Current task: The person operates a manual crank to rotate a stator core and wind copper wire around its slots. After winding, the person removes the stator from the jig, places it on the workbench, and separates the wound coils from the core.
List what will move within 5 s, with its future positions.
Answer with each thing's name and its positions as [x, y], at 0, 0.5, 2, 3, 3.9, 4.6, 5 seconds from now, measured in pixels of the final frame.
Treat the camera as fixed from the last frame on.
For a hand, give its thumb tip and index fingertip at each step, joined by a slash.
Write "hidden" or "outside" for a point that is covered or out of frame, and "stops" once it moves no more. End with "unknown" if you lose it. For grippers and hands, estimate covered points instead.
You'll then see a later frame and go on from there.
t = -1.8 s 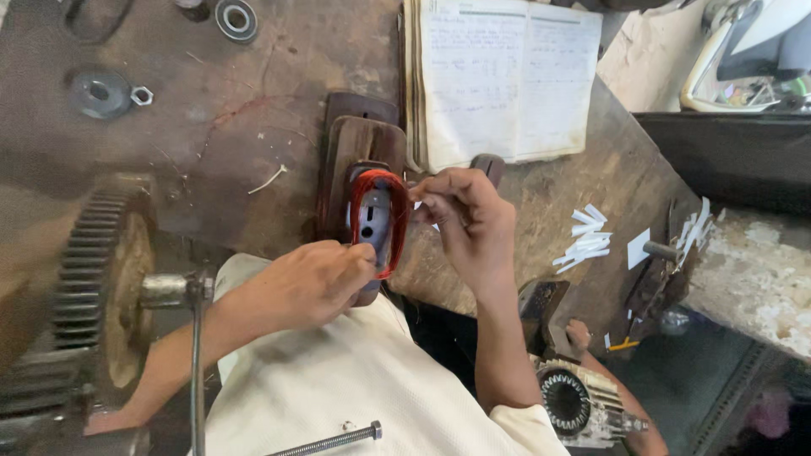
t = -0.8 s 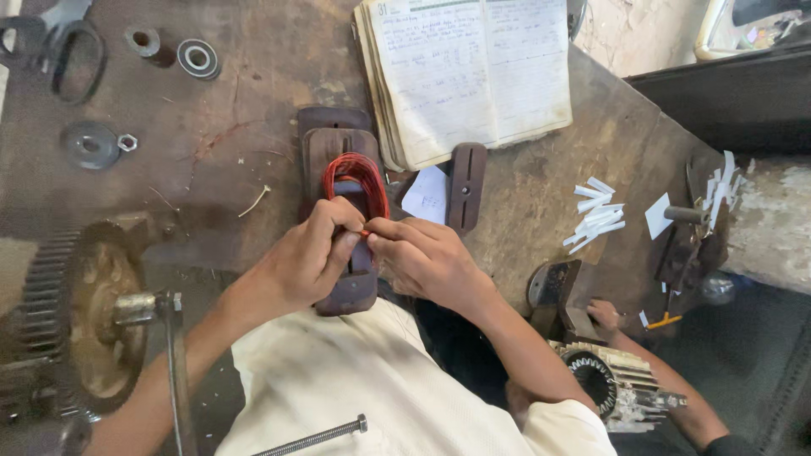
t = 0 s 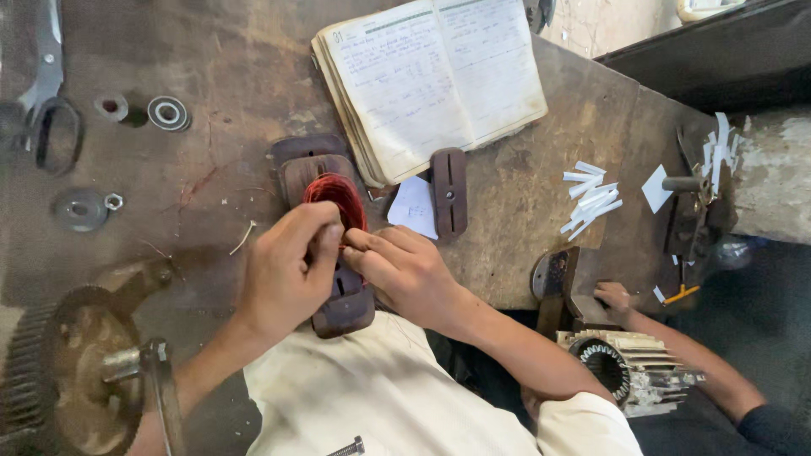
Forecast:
small copper wire coil: [336, 206] [330, 215] [330, 201] [326, 212] [341, 198] [427, 221] [399, 235]
left hand: [334, 231]/[332, 221] [308, 236]/[298, 217] [333, 256]/[331, 234] [319, 265]/[337, 244] [336, 241]/[337, 209] [295, 249]/[280, 218] [301, 269]/[292, 249]
right hand: [359, 269]/[356, 256] [351, 276]/[348, 266] [348, 273]/[358, 264] [352, 267]/[357, 256] [359, 243]/[362, 223] [449, 252]/[440, 246] [417, 262]/[434, 225]

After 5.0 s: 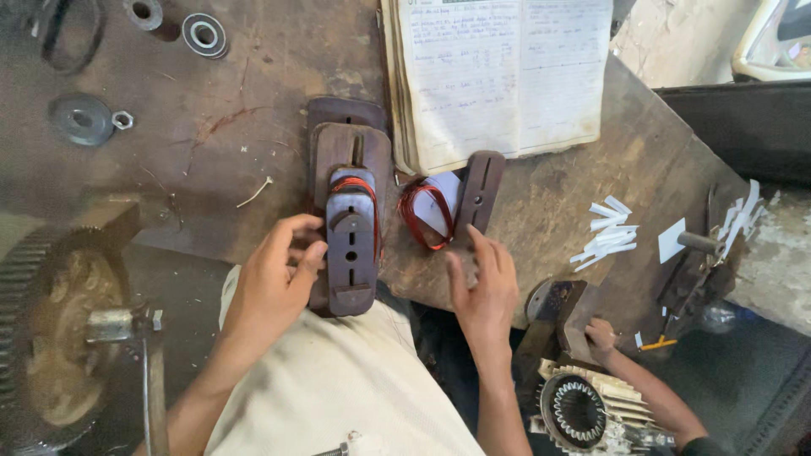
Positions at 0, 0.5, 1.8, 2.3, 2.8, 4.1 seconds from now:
medium copper wire coil: [361, 200] [361, 200] [343, 232] [347, 236] [351, 229] [358, 229]
narrow dark slotted former plate: [351, 256] [361, 242] [467, 111] stops
left hand: [321, 242]/[314, 218] [334, 226]/[345, 181] [329, 224]/[325, 197] [336, 209]/[304, 207] [329, 210]/[306, 210] [325, 219]/[309, 202]
right hand: [440, 257]/[467, 224] [338, 269]/[380, 207] [371, 206]/[353, 155] [335, 191]/[332, 172] [341, 195]/[333, 171] [349, 202]/[342, 162]

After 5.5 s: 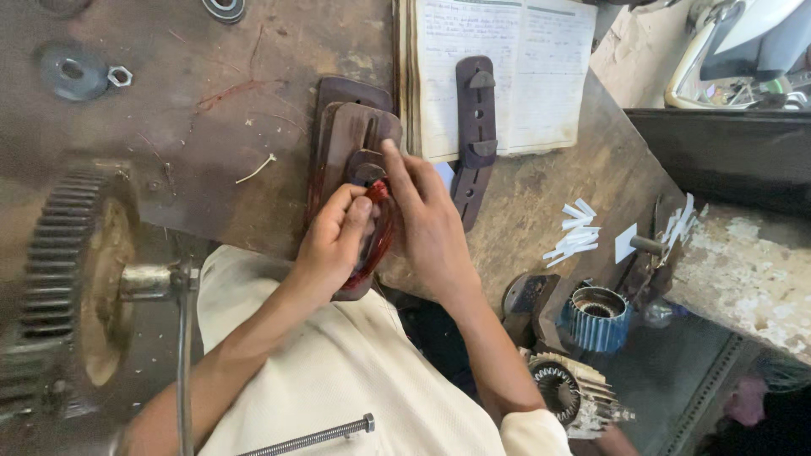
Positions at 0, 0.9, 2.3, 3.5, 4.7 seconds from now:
medium copper wire coil: [370, 236] [376, 214] [370, 226] [368, 235] [389, 211]
left hand: [365, 202]/[376, 209] [365, 289]/[377, 264] [339, 299]/[351, 285] [339, 307]/[346, 296] [376, 290]/[377, 272]
right hand: [389, 198]/[391, 142] [380, 288]/[377, 284] [264, 137]/[261, 122] [257, 147]/[214, 130] [399, 276]/[399, 267]

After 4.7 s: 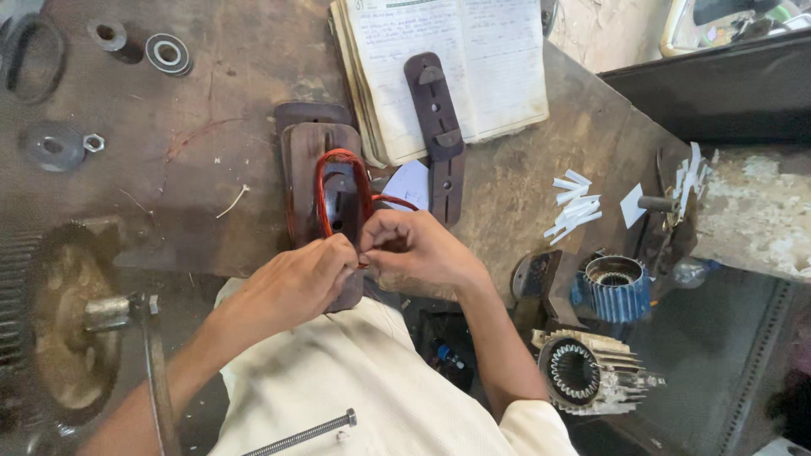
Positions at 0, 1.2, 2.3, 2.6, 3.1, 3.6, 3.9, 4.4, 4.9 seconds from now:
medium copper wire coil: [343, 200] [338, 204] [339, 198] [341, 196] [345, 191] [347, 188] [346, 192] [347, 187] [345, 183]
left hand: [347, 276]/[341, 258] [343, 251]/[333, 241] [339, 248]/[358, 223] [329, 256]/[339, 237] [346, 250]/[357, 255] [363, 239]/[360, 229] [364, 229]/[358, 217] [368, 219]/[358, 205] [343, 250]/[360, 242]
right hand: [364, 259]/[362, 250] [358, 276]/[364, 271] [361, 268]/[373, 260] [354, 262]/[357, 255] [373, 251]/[379, 244] [373, 253]/[374, 245] [367, 255]/[373, 246] [364, 250]/[381, 242] [370, 253]/[381, 247]

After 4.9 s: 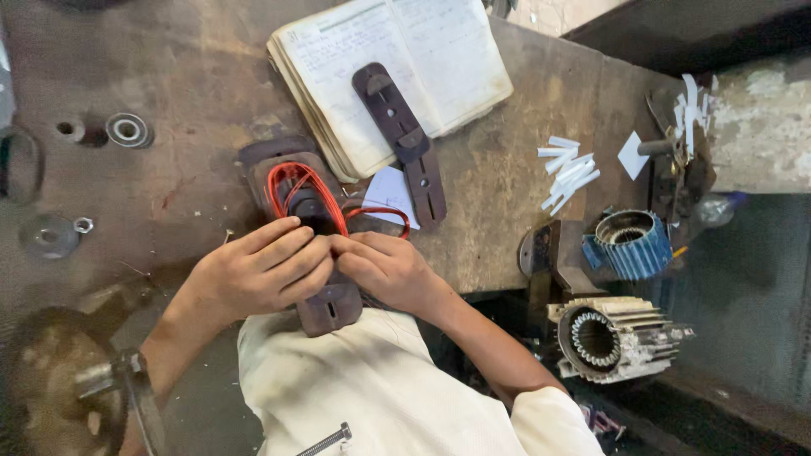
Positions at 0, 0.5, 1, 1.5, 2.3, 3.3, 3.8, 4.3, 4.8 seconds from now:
medium copper wire coil: [305, 203] [373, 198] [396, 219] [386, 218] stops
large copper wire coil: hidden hidden hidden hidden [272, 237] [304, 241] stops
wide brown slotted former plate: [305, 243] [305, 243] [315, 244] [311, 239] [333, 243] [414, 71] stops
left hand: [314, 265]/[327, 255] [352, 236]/[335, 180] [305, 229]/[269, 187] [280, 245]/[264, 211] [267, 256]/[257, 229] [281, 245]/[266, 238] [287, 237]/[257, 233] [282, 239]/[259, 231] [273, 241]/[256, 238]
right hand: [341, 263]/[346, 256] [415, 234]/[429, 213] [430, 240]/[430, 235] [315, 209]/[317, 149] [329, 222]/[316, 153] [420, 103]/[434, 74] [295, 204]/[288, 189] [296, 210]/[288, 186] [298, 214]/[284, 185]

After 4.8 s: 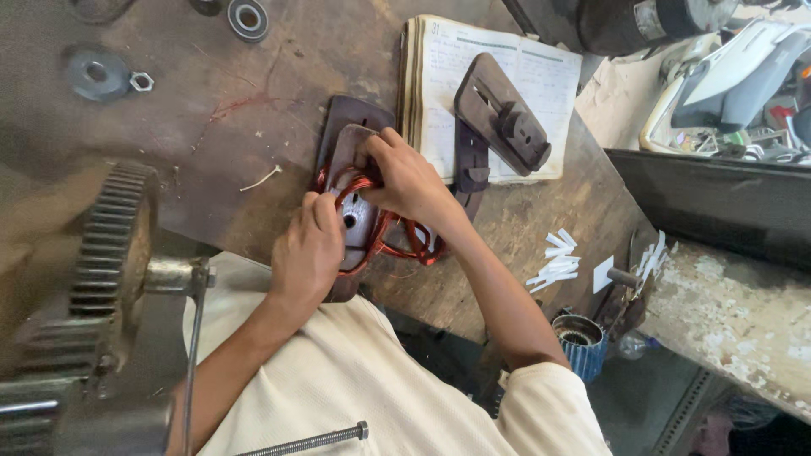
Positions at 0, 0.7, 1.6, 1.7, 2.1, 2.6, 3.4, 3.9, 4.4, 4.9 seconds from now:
large copper wire coil: [357, 224] [356, 231] [372, 218] [372, 217] [372, 219] [372, 223] [360, 236] [366, 227] [374, 224] [450, 263]
left hand: [334, 211]/[324, 201] [334, 208]/[320, 180] [343, 197]/[350, 215] [341, 195]/[349, 213] [354, 238]/[331, 203] [350, 289]/[354, 273] [343, 284]/[350, 271] [342, 279]/[347, 269] [352, 281]/[354, 264] [415, 329]/[437, 328]
right hand: [365, 195]/[368, 164] [373, 202]/[376, 178] [368, 275]/[373, 250] [359, 297]/[366, 270] [367, 284]/[368, 273] [369, 294]/[370, 279] [274, 136]/[265, 121] [352, 140]/[343, 126] [375, 273]/[372, 270] [437, 297]/[441, 297]

